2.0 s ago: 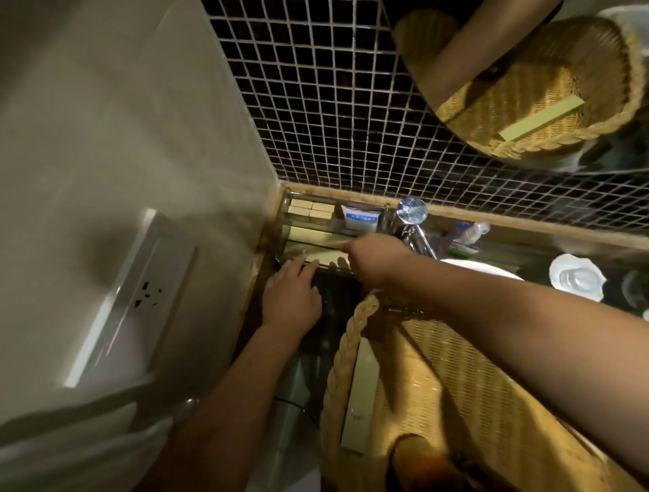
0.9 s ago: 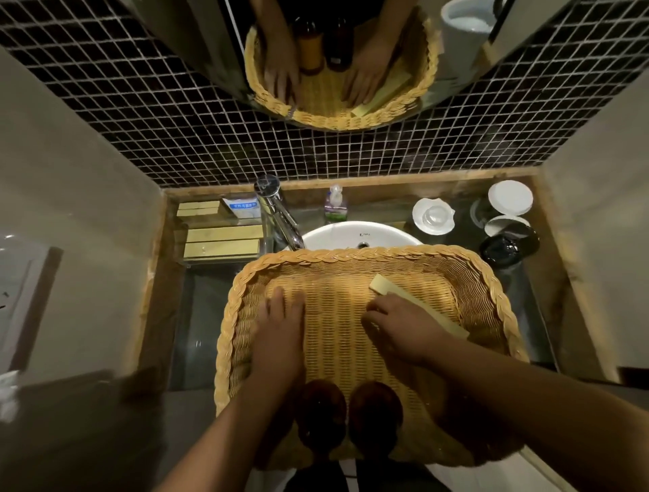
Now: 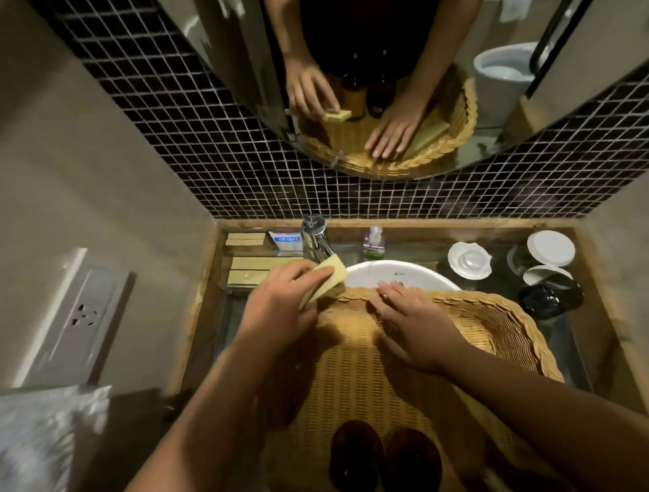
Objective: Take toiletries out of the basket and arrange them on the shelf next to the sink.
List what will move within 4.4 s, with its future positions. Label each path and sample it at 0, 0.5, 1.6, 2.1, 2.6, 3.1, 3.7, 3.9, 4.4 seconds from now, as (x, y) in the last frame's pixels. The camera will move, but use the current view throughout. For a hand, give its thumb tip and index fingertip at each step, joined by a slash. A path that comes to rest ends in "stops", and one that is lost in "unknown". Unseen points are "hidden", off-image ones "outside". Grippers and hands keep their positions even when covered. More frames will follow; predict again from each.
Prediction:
long pale yellow toiletry box: (322, 280) (273, 269) (263, 279) stops
long pale yellow toiletry box: hidden hidden hidden hidden (439, 345) (403, 359) (388, 369) (388, 369) (316, 293)
left hand: (316, 305)/(327, 266) (259, 283)/(290, 261) (279, 308)/(289, 269) (274, 298)/(278, 265) (414, 347)/(432, 330) (372, 361)/(377, 335) (352, 376)/(345, 357) (354, 379)/(359, 352) (275, 305)/(291, 274)
right hand: (380, 337)/(372, 297) (344, 317)/(345, 269) (344, 324)/(346, 271) (355, 324)/(349, 271) (444, 365)/(448, 330) (430, 378)/(433, 354) (415, 385)/(418, 351) (416, 383)/(415, 354) (359, 314)/(348, 285)

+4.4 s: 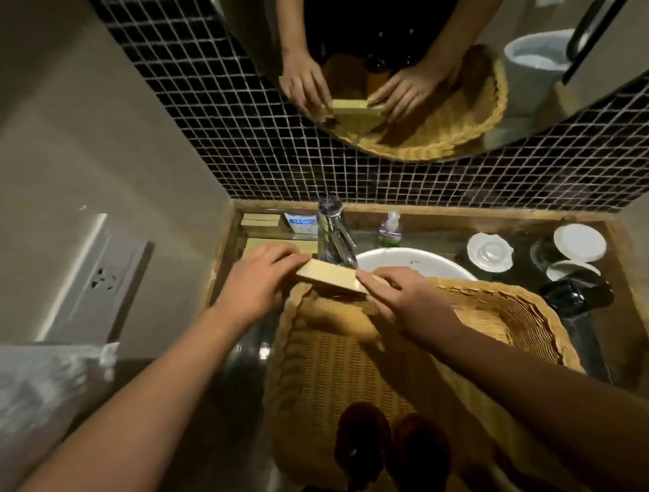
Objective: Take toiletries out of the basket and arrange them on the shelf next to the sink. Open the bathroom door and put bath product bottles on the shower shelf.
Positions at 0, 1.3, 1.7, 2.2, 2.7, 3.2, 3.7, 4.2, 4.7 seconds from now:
long pale yellow toiletry box: (331, 275) (270, 236) (271, 237) (264, 241) (264, 241) (264, 241) (264, 241) hidden hidden
left hand: (288, 284)/(305, 255) (247, 255)/(257, 228) (255, 264)/(258, 236) (271, 265)/(268, 245) (274, 264)/(269, 248) (268, 264)/(261, 247) (342, 260)/(331, 227) outside unknown
right hand: (373, 298)/(363, 268) (303, 245)/(284, 225) (298, 251)/(282, 222) (274, 262)/(285, 235) (278, 270)/(290, 239) (290, 265)/(296, 234) (369, 277)/(381, 229) outside unknown

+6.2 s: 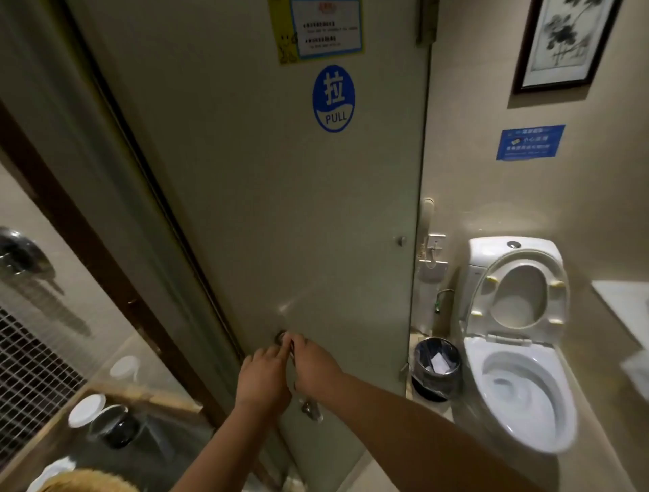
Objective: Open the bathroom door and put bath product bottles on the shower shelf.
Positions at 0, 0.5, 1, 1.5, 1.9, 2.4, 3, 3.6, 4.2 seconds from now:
frosted glass shower door: (304, 233) (405, 293) (538, 283) (583, 263) (604, 248) (615, 243) (467, 244) stops
left hand: (282, 382)/(287, 330) outside/(406, 483) (529, 479)/(571, 414) (550, 416)/(580, 360) (594, 405)/(610, 345) (580, 400)/(611, 345) (263, 435)/(251, 410) outside outside
right hand: (295, 379)/(288, 338) (406, 464)/(423, 380) (577, 487)/outside outside outside outside (354, 375)/(348, 328) outside outside

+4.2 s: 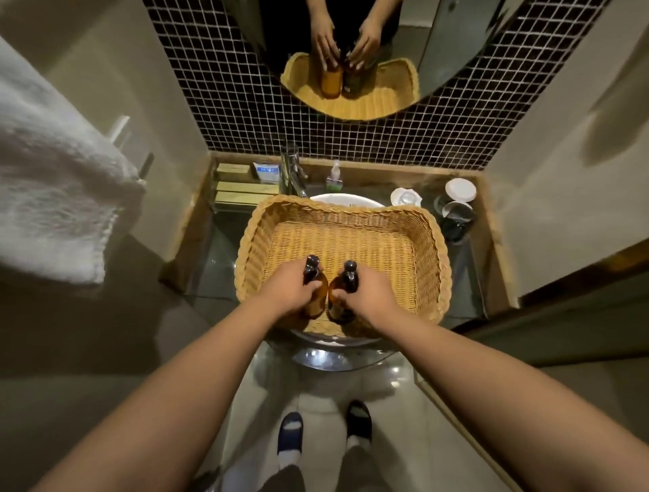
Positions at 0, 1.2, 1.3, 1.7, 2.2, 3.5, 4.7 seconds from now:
amber pump bottle with yellow label: (313, 294) outside outside outside outside outside outside
dark pump bottle with black label: (343, 297) outside outside outside outside outside outside
left hand: (321, 282)/(318, 270) outside outside outside outside outside outside
right hand: (333, 291)/(343, 274) outside outside outside outside outside outside

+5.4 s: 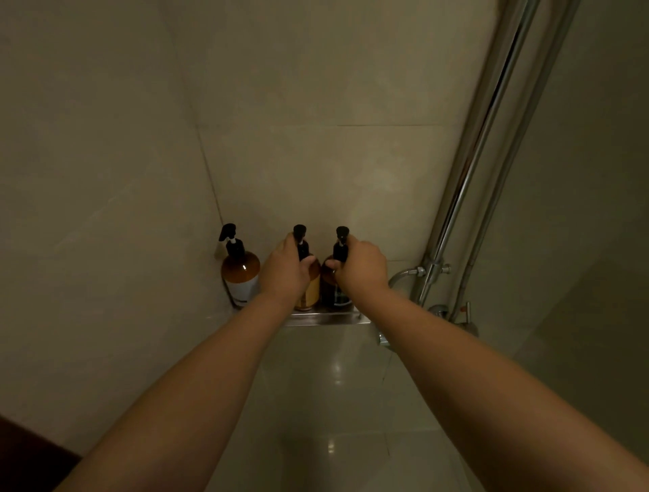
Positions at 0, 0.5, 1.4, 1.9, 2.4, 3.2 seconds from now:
amber pump bottle with yellow label: (305, 281) (292, 282) (283, 278) stops
dark pump bottle with black label: (337, 281) (322, 281) (315, 279) (314, 276) stops
left hand: (310, 254)/(297, 239) (296, 257)/(281, 239) (285, 252)/(271, 234) (289, 283)/(268, 242) (290, 291)/(267, 247) (279, 324)/(261, 273)
right hand: (330, 260)/(344, 245) (315, 261)/(325, 242) (305, 257)/(319, 236) (305, 279)/(324, 247) (308, 276)/(319, 248) (311, 276)/(329, 248)

